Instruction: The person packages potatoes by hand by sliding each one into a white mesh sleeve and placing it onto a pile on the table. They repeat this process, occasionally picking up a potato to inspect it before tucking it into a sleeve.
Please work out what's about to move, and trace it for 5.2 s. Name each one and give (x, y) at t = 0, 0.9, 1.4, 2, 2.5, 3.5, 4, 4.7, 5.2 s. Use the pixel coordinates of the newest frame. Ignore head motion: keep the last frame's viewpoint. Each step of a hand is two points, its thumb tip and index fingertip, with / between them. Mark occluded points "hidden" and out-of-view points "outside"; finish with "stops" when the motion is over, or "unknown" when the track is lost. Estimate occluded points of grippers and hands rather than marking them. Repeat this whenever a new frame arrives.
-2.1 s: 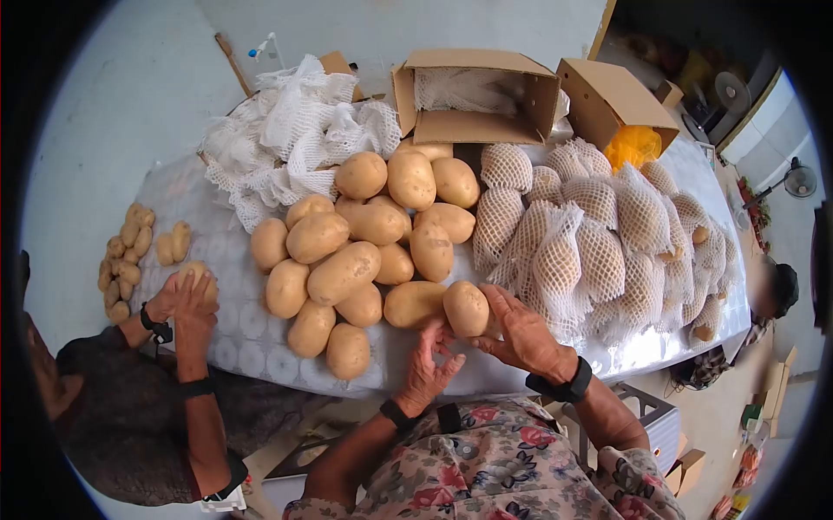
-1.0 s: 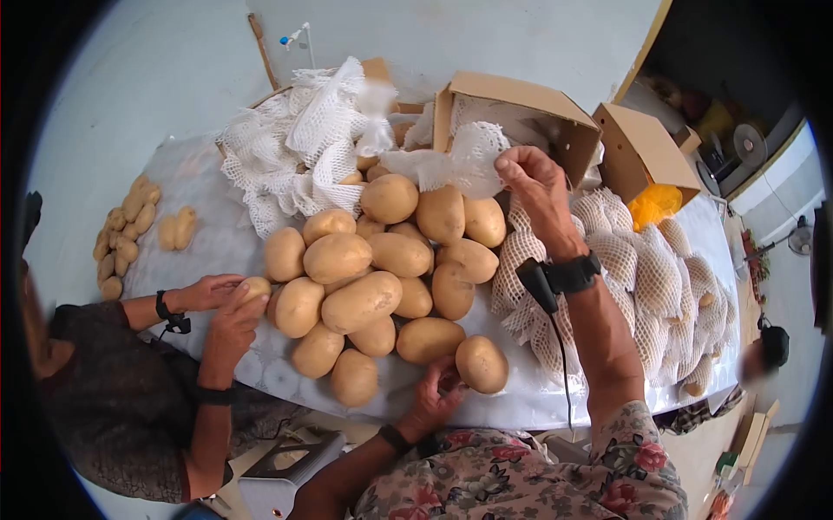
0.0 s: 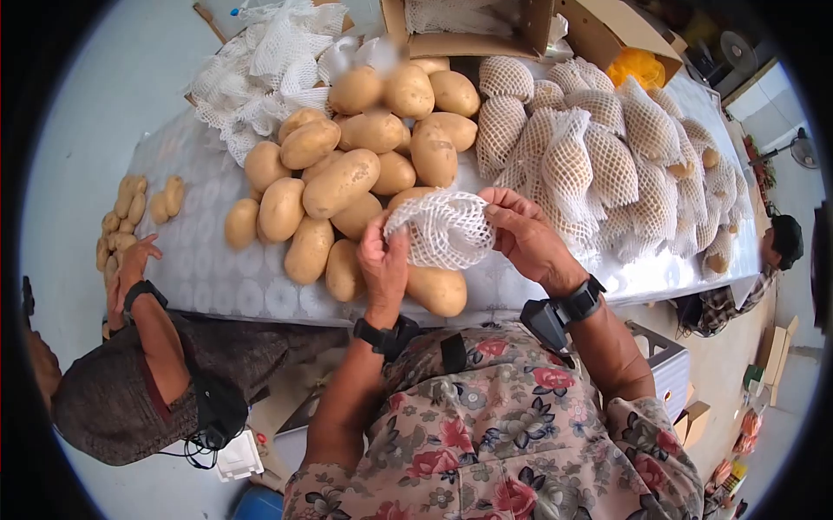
large oval potato: (436, 287) (436, 287) (436, 287) (510, 251) (516, 236) (521, 236) (527, 209) (520, 227) (503, 249)
white foam mesh sleeve: (442, 229) (455, 240) (452, 249) (491, 249) (500, 240) (507, 227) (505, 224) (510, 232) (494, 257)
left hand: (411, 224)/(399, 214) (410, 235)/(407, 223) (419, 247)/(427, 240) (462, 228)/(465, 214) (471, 222)/(472, 207) (480, 235)/(470, 216) (489, 253)/(466, 189) (501, 273)/(485, 225) (488, 284)/(475, 237)
right hand: (488, 204)/(476, 201) (496, 209)/(482, 209) (466, 235)/(478, 225) (518, 231)/(509, 230) (530, 225)/(521, 222) (539, 225)/(522, 223) (533, 227)/(524, 221) (542, 219)/(528, 208) (528, 255)/(528, 243)

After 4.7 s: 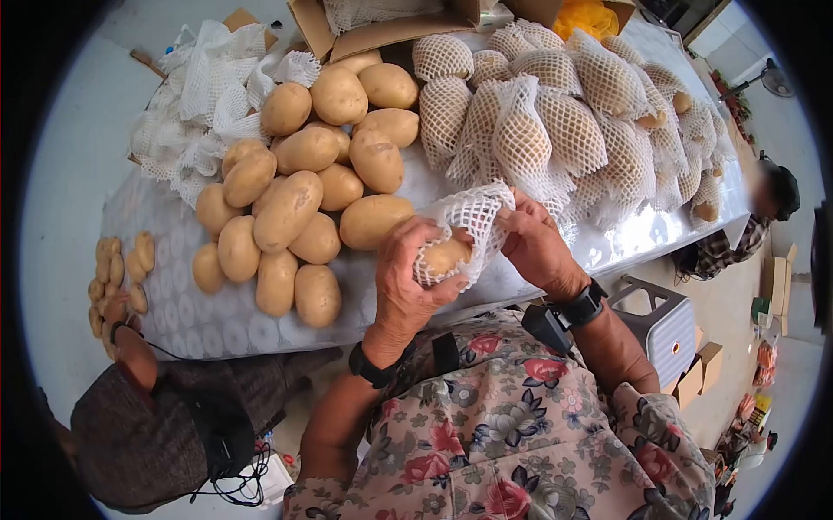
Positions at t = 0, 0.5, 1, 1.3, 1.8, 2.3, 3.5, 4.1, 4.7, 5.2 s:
large oval potato: (446, 250) (442, 266) (475, 244) (498, 245) (500, 253) (502, 259) (464, 237) (428, 221) (403, 220) (413, 235)
white foam mesh sleeve: (463, 231) (454, 258) (462, 244) (484, 248) (487, 257) (490, 272) (463, 250) (437, 223) (414, 222) (426, 246)
left hand: (464, 276)/(434, 230) (451, 289)/(426, 245) (427, 244)/(425, 214) (460, 250)/(442, 229) (431, 257)/(447, 258) (459, 287)/(475, 277) (478, 281)/(447, 221) (434, 256)/(427, 207) (374, 241)/(387, 203) (398, 257)/(409, 210)
right hand: (497, 210)/(480, 199) (493, 247)/(491, 233) (477, 276)/(486, 203) (494, 274)/(508, 219) (501, 282)/(512, 223) (505, 282)/(515, 224) (490, 271)/(501, 176) (488, 235)/(492, 226) (513, 235)/(514, 222) (508, 265)/(493, 188)

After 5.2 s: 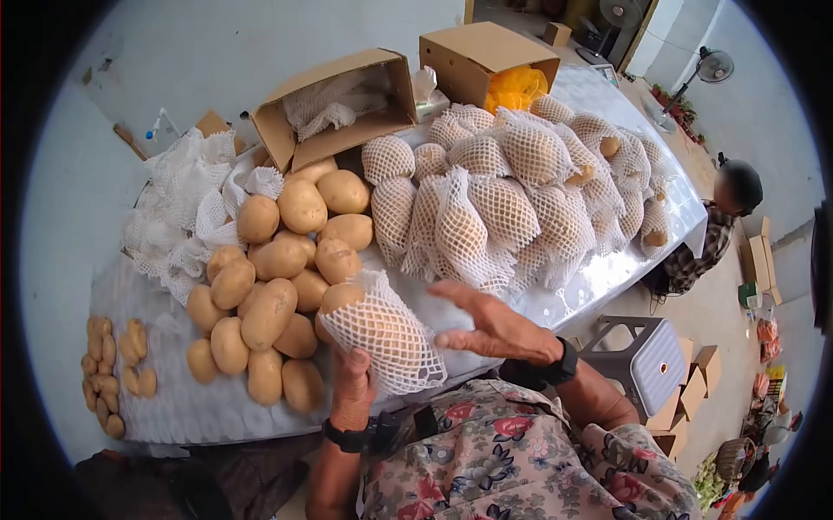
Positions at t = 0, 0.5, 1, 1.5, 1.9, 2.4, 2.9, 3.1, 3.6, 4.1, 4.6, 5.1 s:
large oval potato: (371, 331) (416, 309) (523, 258) (614, 101) (521, 72) (506, 104) (513, 107) stops
white foam mesh sleeve: (384, 338) (419, 316) (524, 266) (614, 107) (521, 72) (504, 105) (513, 107) stops
white foam mesh sleeve: (325, 118) (325, 118) (325, 118) (325, 118) (325, 118) (325, 118) (325, 118) (325, 118) (325, 118) (318, 130) (368, 229) (385, 322)
left hand: (360, 352)/(368, 310) (414, 334)/(406, 303) (430, 347)/(417, 330) (412, 351)/(411, 339) (408, 345)/(406, 337) (407, 343)/(405, 336) (409, 342)/(405, 337) (408, 342)/(403, 338) (407, 347)/(403, 338) (407, 346)/(401, 337) (416, 348)/(405, 335) (360, 329)/(361, 313)
right hand: (445, 348)/(434, 282) (432, 365)/(429, 279) (552, 281)/(520, 239) (619, 120)/(622, 93) (529, 95)/(530, 60) (505, 111)/(507, 88) (460, 68)/(454, 58) (396, 100)/(391, 91) (332, 137)/(327, 126) (332, 107)/(338, 104) (399, 215)/(396, 213) (436, 307)/(429, 298)

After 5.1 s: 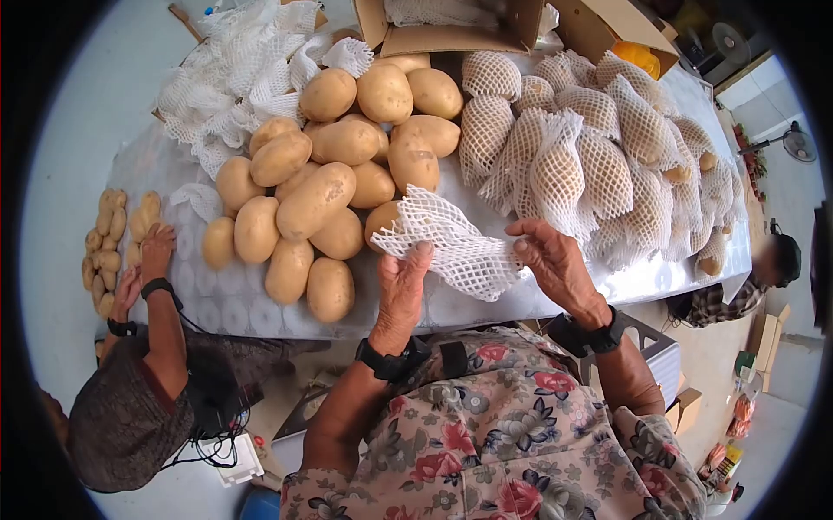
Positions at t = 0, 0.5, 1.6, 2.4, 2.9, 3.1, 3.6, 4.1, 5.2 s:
large oval potato: (389, 226) (389, 226) (389, 226) (389, 226) (389, 226) (408, 226) (415, 243) (472, 292) (470, 252)
white foam mesh sleeve: (449, 244) (458, 261) (485, 261) (474, 271) (504, 271) (506, 269) (494, 266) (481, 249) (484, 219)
left hand: (426, 245)/(429, 228) (442, 257)/(441, 242) (470, 250)/(463, 243) (433, 274)/(435, 258) (434, 265)/(421, 224) (412, 243)/(405, 202) (428, 267)/(409, 219) (481, 326)/(450, 240) (450, 262)/(440, 234)
right hand: (517, 246)/(511, 234) (508, 263)/(505, 244) (516, 261)/(513, 251) (526, 242)/(511, 243) (541, 244)/(532, 248) (548, 251)/(537, 255) (529, 247)/(522, 253) (508, 265)/(504, 263) (495, 288)/(504, 255)

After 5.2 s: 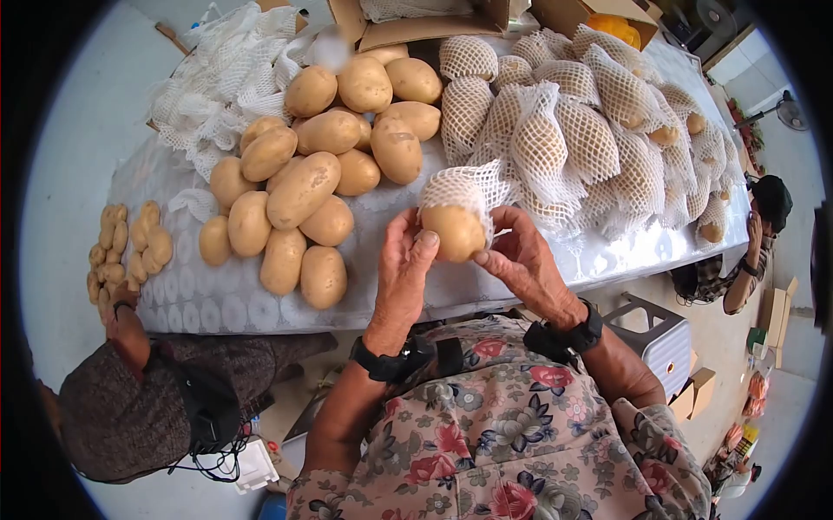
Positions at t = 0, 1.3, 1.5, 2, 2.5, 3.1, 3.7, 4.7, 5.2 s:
large oval potato: (454, 224) (466, 225) (469, 228) (475, 229) (424, 204) (471, 236) (470, 233) (461, 236) (444, 215)
white foam mesh sleeve: (466, 191) (476, 204) (474, 204) (477, 207) (457, 203) (487, 225) (470, 233) (464, 232) (441, 204)
left hand: (431, 232)/(424, 209) (436, 214)/(432, 195) (436, 224)/(436, 210) (446, 236)/(445, 235) (401, 227)/(386, 209) (450, 249)/(441, 224) (428, 249)/(428, 236) (408, 225)/(394, 209) (420, 230)/(441, 202)
right hand: (479, 254)/(489, 224) (491, 251)/(501, 206) (493, 253)/(501, 205) (494, 266)/(505, 255) (489, 257)/(490, 257) (483, 255)/(496, 239) (466, 272)/(464, 250) (496, 260)/(500, 256) (475, 253)/(474, 196)

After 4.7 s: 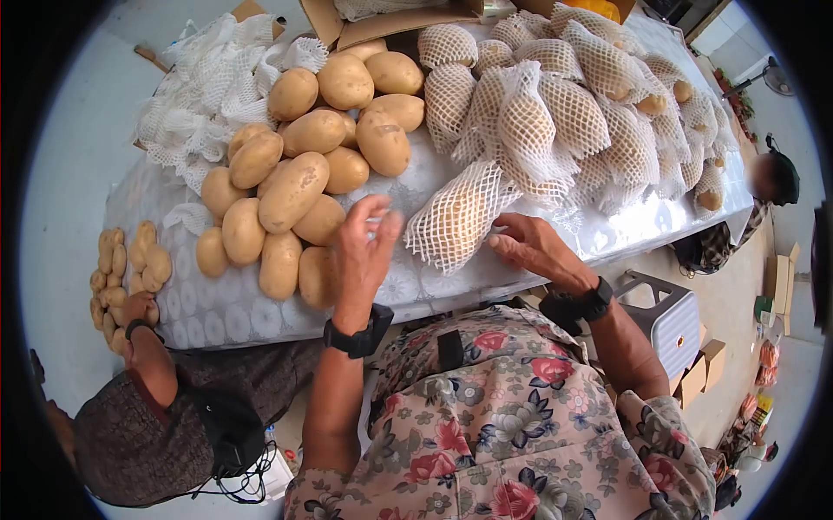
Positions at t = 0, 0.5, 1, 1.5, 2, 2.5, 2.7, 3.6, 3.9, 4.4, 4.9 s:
large oval potato: (456, 222) (435, 201) (416, 203) (472, 226) (479, 217) (463, 219) (452, 224) (440, 248) (473, 231) (688, 64) (671, 74)
white foam mesh sleeve: (458, 218) (431, 191) (414, 193) (478, 218) (478, 218) (463, 219) (452, 224) (435, 247) (461, 228) (687, 58) (668, 70)
left hand: (400, 216)/(385, 201) (412, 218)/(432, 190) (360, 218)/(426, 183) (483, 274)/(436, 184) (469, 255)/(435, 226) (420, 220)/(411, 212) (403, 223)/(401, 216) (399, 241)/(394, 228) (397, 219)/(397, 210) (416, 251)/(416, 243) (416, 248)/(415, 240)
right hand: (493, 243)/(497, 240) (469, 236)/(464, 180) (456, 251)/(445, 241) (489, 253)/(462, 204) (506, 176)/(475, 178) (494, 193)/(490, 185) (494, 207)/(495, 183) (454, 278)/(441, 218) (485, 265)/(472, 200) (692, 68)/(692, 50) (671, 78)/(688, 66)

